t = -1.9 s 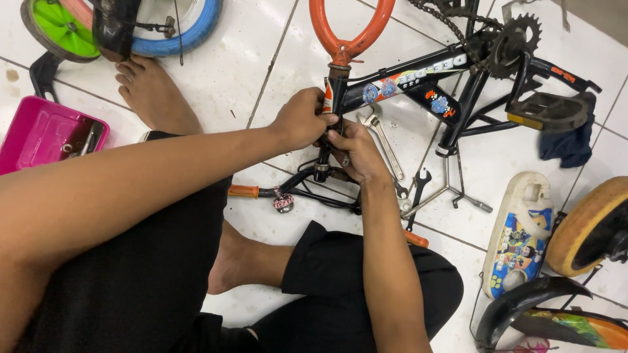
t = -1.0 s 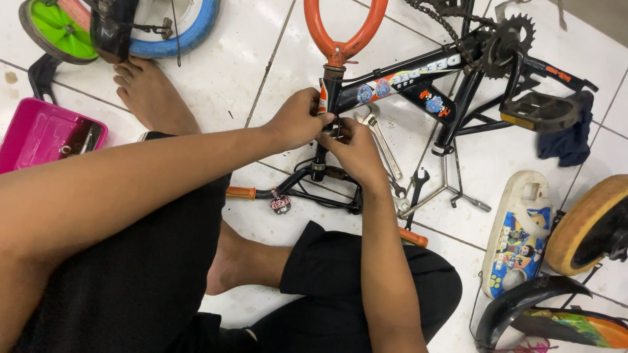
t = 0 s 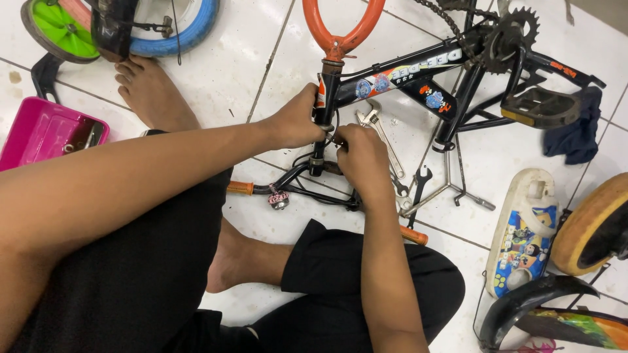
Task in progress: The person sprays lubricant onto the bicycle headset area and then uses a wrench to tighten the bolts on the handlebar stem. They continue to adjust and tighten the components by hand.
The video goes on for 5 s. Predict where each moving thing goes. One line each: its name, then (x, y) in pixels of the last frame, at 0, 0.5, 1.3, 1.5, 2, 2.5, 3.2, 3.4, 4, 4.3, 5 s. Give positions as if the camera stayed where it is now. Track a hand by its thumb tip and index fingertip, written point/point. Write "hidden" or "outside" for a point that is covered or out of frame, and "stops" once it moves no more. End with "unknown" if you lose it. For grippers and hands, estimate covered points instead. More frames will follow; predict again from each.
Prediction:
left hand: (323, 133)/(324, 101) (322, 139)/(325, 104) (324, 138)/(326, 107) (324, 134)/(327, 105) (323, 132)/(324, 102) (321, 130)/(323, 102) (317, 131)/(322, 99) (320, 130)/(325, 95) (305, 126)/(323, 94) (308, 130)/(326, 93) (317, 138)/(307, 102)
right hand: (344, 152)/(336, 145) (348, 144)/(333, 146) (349, 145)/(332, 147) (346, 143)/(331, 141) (335, 122)/(338, 118) (325, 139)/(328, 137) (320, 141)/(330, 112) (318, 125)/(330, 111) (314, 123)/(322, 109) (318, 123)/(321, 112) (315, 116)/(318, 111)

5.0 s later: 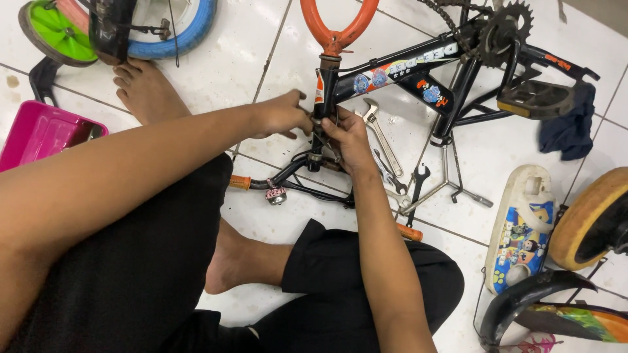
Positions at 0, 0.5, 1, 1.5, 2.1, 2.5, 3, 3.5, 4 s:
black children's bicycle frame with orange fork and handlebar: (397, 73) (397, 72) (399, 68) (403, 68) (405, 56) (404, 54) (398, 56) (395, 59) (392, 63)
left hand: (317, 137)/(307, 102) (330, 147)/(321, 117) (325, 148)/(308, 110) (328, 149)/(317, 109) (330, 150)/(313, 159) (324, 153)/(310, 162) (326, 153)/(309, 163) (321, 160)/(306, 171) (319, 157)/(300, 170)
right hand: (315, 115)/(318, 110) (306, 117)/(319, 106) (303, 116)/(316, 108) (308, 117)/(321, 110) (302, 104)/(321, 85) (301, 105)/(308, 89) (296, 105)/(305, 86) (291, 115)/(299, 91) (289, 116)/(299, 91)

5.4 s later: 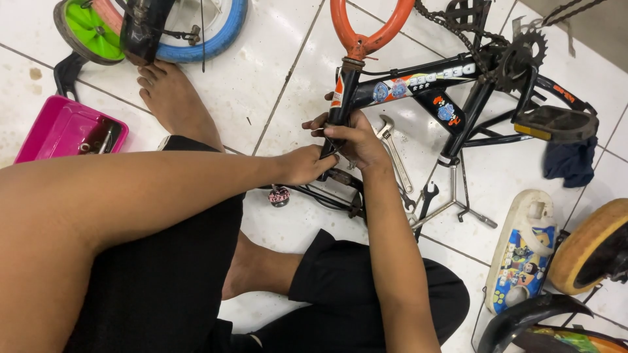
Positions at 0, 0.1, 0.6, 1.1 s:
right hand: (326, 132)/(325, 98) (330, 131)/(326, 97) (315, 127)/(323, 112) (323, 136)/(323, 113)

